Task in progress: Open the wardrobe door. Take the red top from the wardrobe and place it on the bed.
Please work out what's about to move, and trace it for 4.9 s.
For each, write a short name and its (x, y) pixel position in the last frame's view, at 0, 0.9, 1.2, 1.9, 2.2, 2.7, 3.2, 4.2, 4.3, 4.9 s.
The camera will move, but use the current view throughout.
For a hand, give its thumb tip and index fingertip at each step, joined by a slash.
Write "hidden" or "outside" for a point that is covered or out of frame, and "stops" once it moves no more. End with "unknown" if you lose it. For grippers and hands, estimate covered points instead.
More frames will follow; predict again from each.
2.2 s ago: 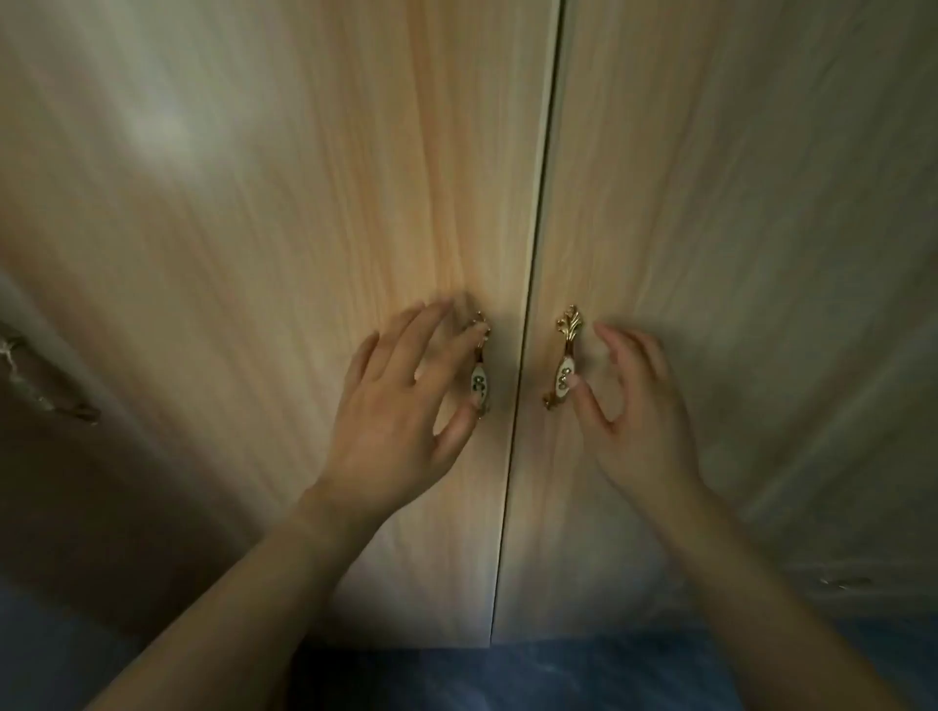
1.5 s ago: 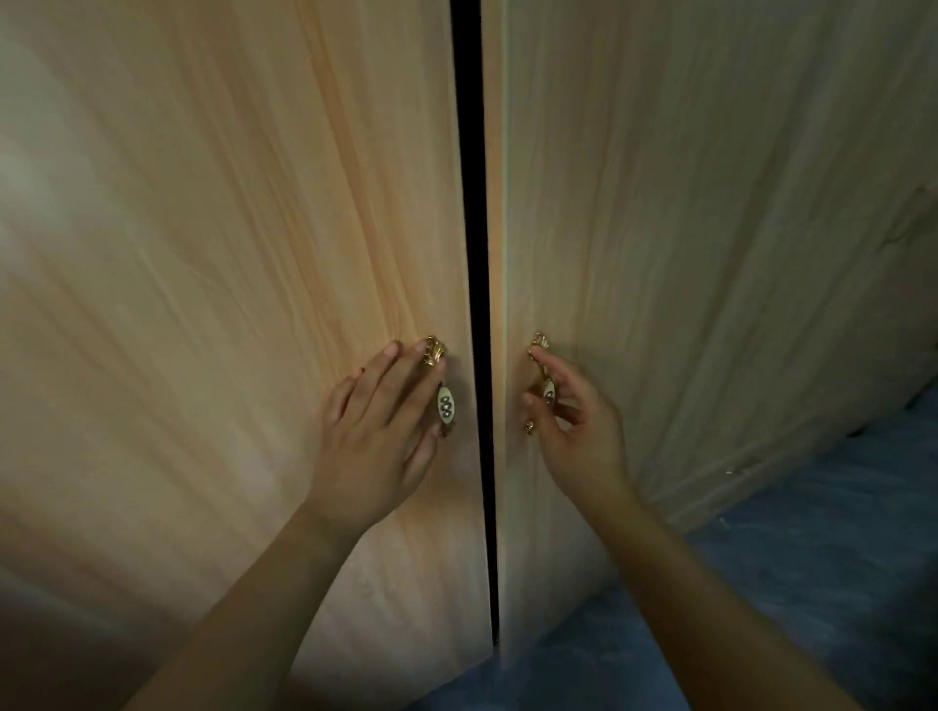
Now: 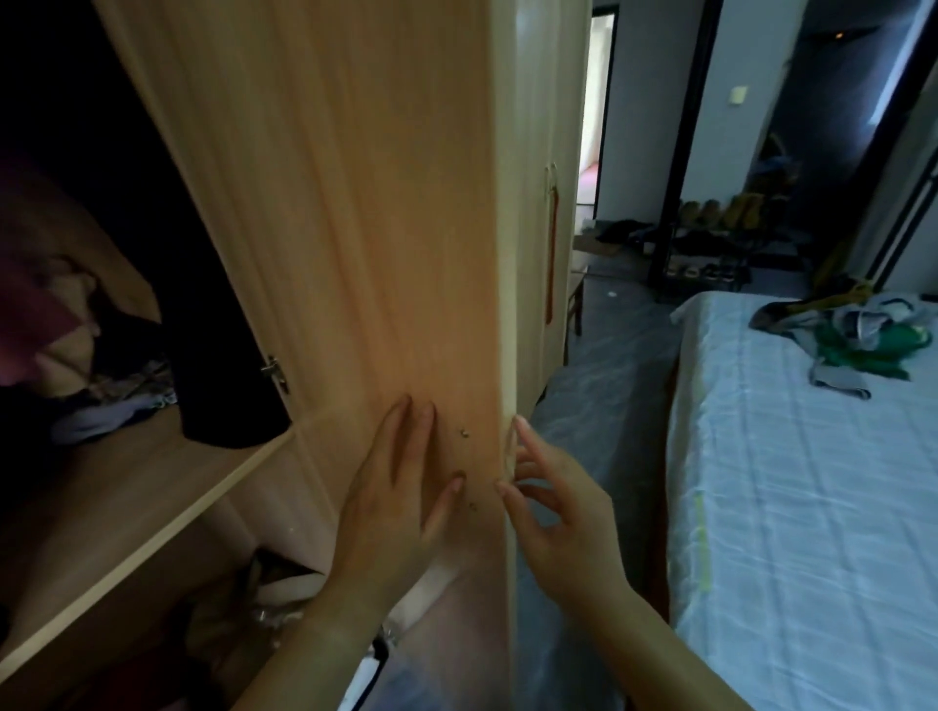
wooden wardrobe door with brass handle: (388, 264) (417, 301) stops
left hand: (458, 476)/(419, 403) (363, 558)/(354, 511) outside outside outside outside unknown
right hand: (501, 484)/(521, 408) (453, 557)/(459, 508) outside/(97, 628) outside outside outside unknown

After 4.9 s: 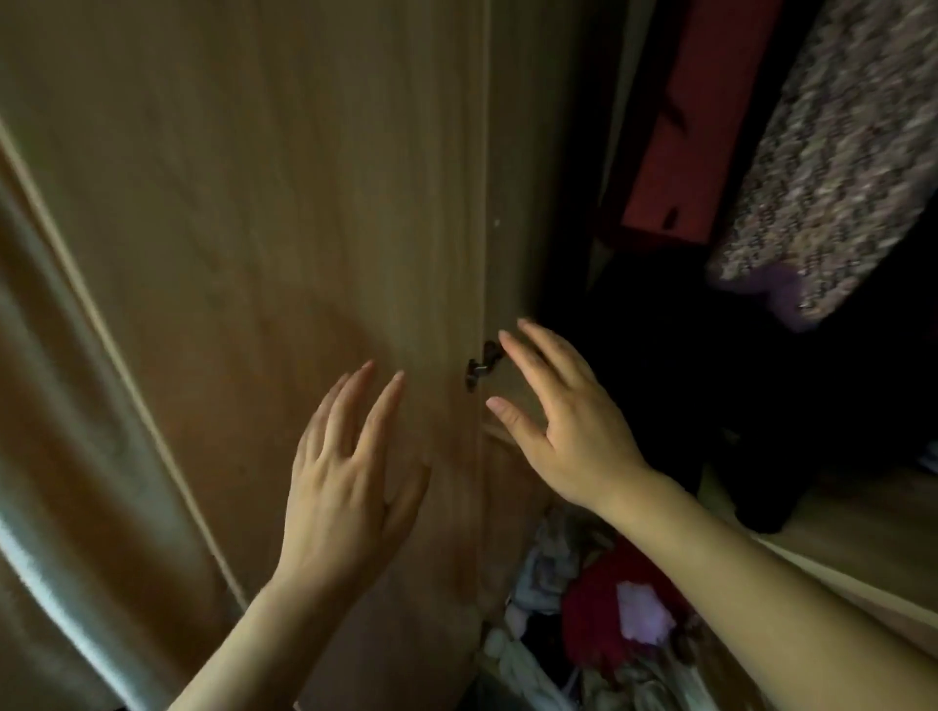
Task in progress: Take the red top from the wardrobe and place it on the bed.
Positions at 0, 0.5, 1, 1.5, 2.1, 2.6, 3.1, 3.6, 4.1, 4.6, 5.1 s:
red top on orange hanger: (696, 117) (696, 117) (696, 117) outside outside outside (714, 82) (722, 299) (793, 569) hidden hidden
left hand: (420, 453)/(393, 375) (682, 40)/outside outside outside outside outside outside (745, 102)/(741, 114) outside unknown
right hand: (491, 395)/(498, 326) outside outside outside outside outside outside (883, 123)/(901, 103) outside unknown

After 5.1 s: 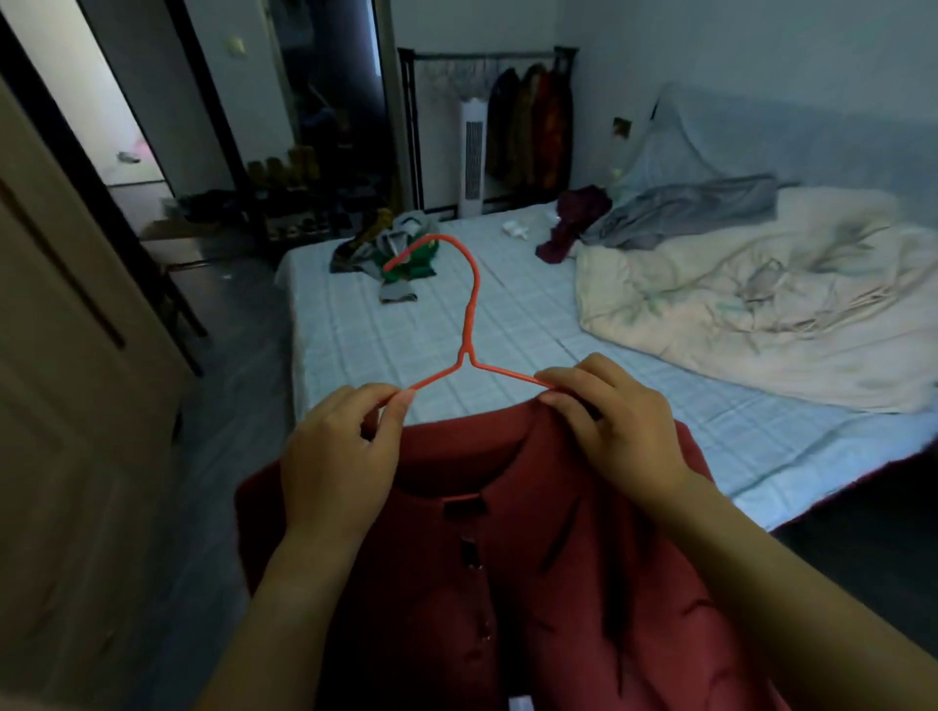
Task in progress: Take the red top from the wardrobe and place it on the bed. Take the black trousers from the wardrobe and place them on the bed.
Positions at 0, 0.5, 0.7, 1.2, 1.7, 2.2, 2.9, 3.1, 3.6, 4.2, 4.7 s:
red top on orange hanger: (491, 601) (452, 489) (453, 481) (433, 511) stops
left hand: (405, 393)/(399, 400) (400, 347)/(399, 354) (392, 350)/(386, 348) (417, 446)/(395, 460) outside unknown
right hand: (550, 388)/(538, 371) (481, 341)/(473, 338) (462, 344)/(459, 341) (453, 444)/(457, 446) (287, 707)/(278, 685) unknown

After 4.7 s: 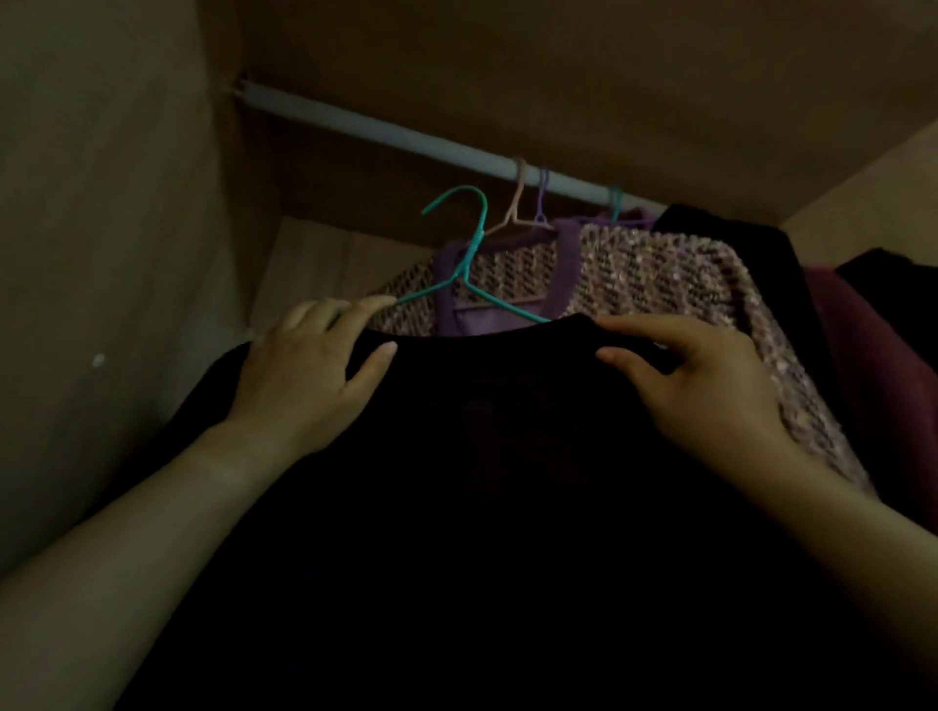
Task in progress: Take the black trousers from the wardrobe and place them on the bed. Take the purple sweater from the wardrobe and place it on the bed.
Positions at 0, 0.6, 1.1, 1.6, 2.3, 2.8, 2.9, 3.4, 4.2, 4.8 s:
purple tweed sweater on pink hanger: (630, 286) (630, 286) (630, 286) (630, 286) (630, 286) (630, 286) (630, 286) (630, 286) (630, 286) (604, 564)
left hand: (392, 336)/(387, 296) outside unknown
right hand: (602, 347)/(592, 318) outside unknown

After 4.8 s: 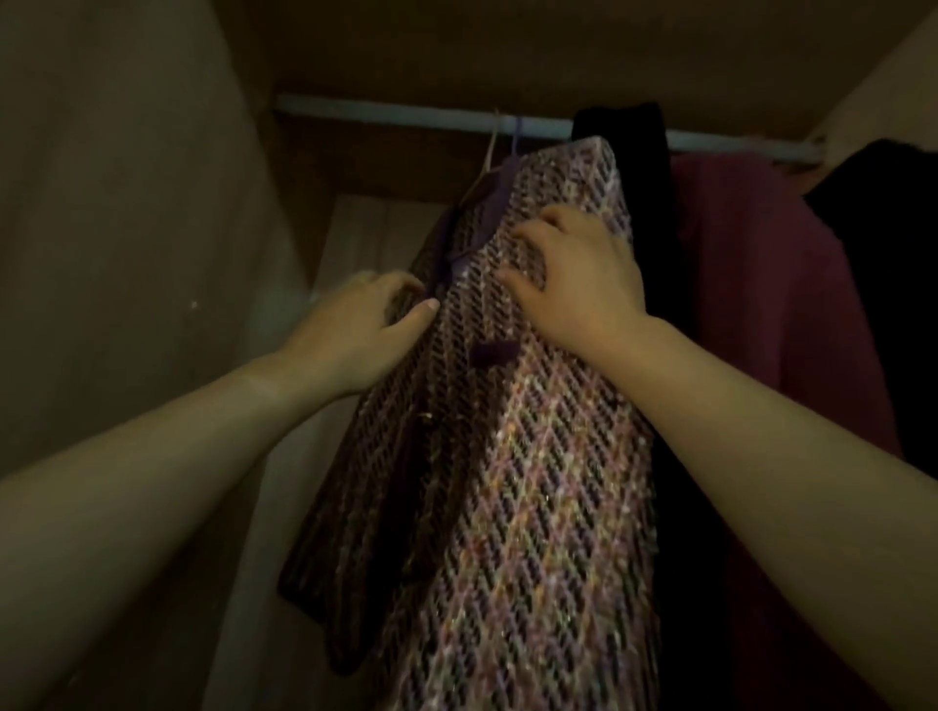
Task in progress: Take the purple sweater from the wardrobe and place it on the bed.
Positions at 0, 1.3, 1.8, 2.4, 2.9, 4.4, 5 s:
purple tweed sweater on pink hanger: (491, 440) (482, 336) (443, 492) outside hidden hidden hidden
left hand: (441, 303)/(424, 293) (458, 194)/(453, 165) (399, 329)/(405, 313) (406, 530)/(425, 520) unknown
right hand: (502, 265)/(515, 231) (542, 158)/(539, 156) (550, 340)/(547, 323) (566, 603)/(576, 553) unknown

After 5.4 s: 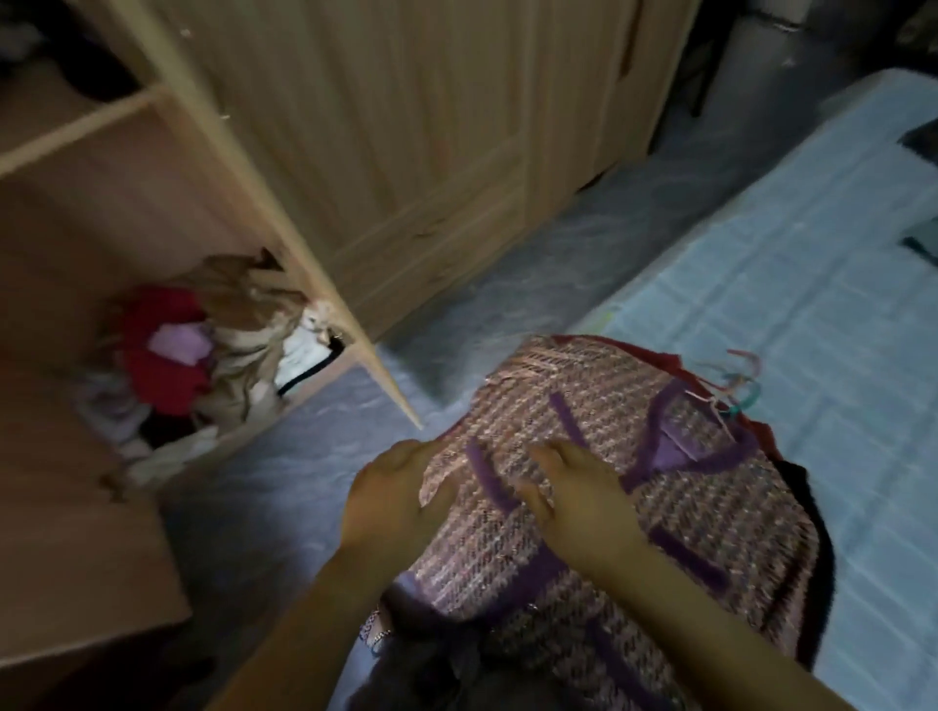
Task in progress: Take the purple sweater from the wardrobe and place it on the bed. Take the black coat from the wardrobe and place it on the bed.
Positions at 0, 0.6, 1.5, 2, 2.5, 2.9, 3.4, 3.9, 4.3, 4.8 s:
left hand: (455, 476)/(447, 451) outside outside unknown
right hand: (520, 477)/(529, 460) outside unknown

